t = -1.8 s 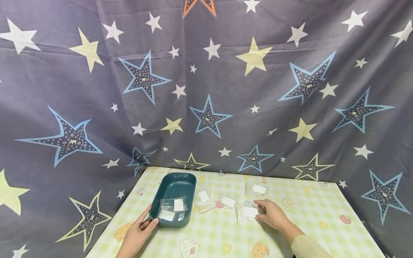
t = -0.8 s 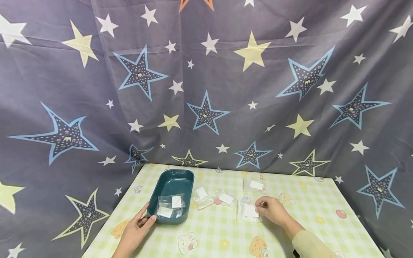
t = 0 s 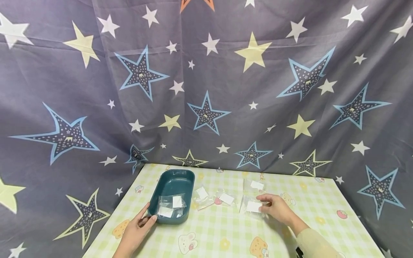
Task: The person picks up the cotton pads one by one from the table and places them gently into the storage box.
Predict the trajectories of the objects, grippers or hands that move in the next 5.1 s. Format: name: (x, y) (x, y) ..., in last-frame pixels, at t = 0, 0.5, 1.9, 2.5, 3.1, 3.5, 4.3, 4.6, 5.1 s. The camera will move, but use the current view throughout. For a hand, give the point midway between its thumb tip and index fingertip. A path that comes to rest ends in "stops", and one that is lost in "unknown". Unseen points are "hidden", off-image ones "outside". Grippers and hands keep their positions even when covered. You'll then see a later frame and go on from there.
cotton pad in clear bag: (252, 206) (252, 211) (246, 188) (236, 181) (224, 176) (214, 173) (195, 177) (188, 181) (177, 189)
right hand: (252, 203) (253, 209) (246, 188) (236, 181) (224, 176) (214, 173) (196, 177) (189, 180) (178, 189)

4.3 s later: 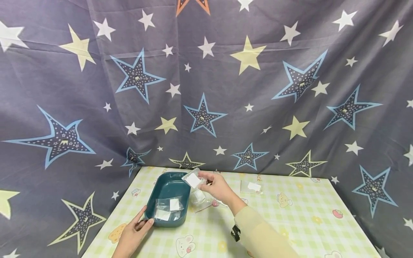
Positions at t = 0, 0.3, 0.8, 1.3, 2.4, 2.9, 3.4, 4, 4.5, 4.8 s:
cotton pad in clear bag: (192, 179) (185, 183) (174, 191) (171, 197) (173, 201) stops
right hand: (193, 179) (186, 182) (175, 191) (170, 197) (176, 199) (212, 191) (229, 194) (228, 198) stops

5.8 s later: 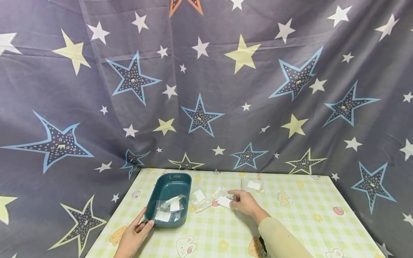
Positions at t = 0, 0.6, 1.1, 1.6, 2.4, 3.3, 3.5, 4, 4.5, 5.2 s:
cotton pad in clear bag: (224, 201) (222, 203) (225, 201) (226, 199) (225, 188) (215, 182) (212, 181) (207, 181) (198, 181) (184, 183)
right hand: (224, 197) (222, 202) (224, 202) (226, 198) (224, 186) (215, 179) (213, 178) (208, 178) (199, 177) (186, 179)

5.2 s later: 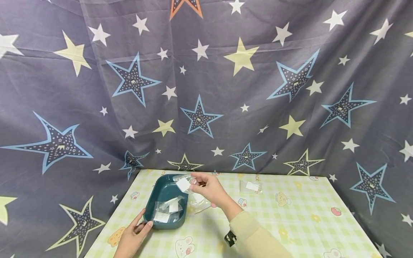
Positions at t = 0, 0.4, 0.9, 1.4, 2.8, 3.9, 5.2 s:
cotton pad in clear bag: (183, 183) (178, 187) (172, 193) (174, 201) (175, 205) stops
right hand: (185, 180) (180, 183) (174, 189) (172, 198) (232, 185) (263, 176) (255, 181)

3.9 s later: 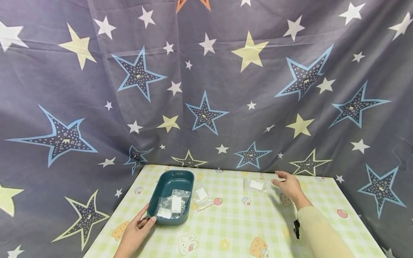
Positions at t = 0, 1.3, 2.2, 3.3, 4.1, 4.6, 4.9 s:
cotton pad in clear bag: (254, 185) (255, 185) (254, 185) (253, 185) (255, 185) (243, 182) (225, 179)
right hand: (268, 175) (260, 180) (256, 187) (255, 188) (257, 185) (247, 182) (229, 180)

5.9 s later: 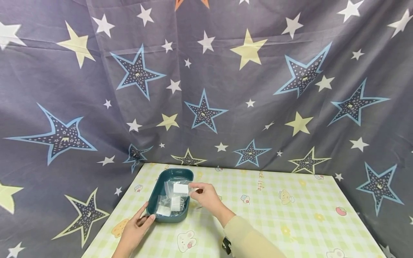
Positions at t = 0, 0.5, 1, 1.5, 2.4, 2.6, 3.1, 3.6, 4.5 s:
right hand: (184, 188) (177, 197) (201, 190) (204, 193) (199, 197) stops

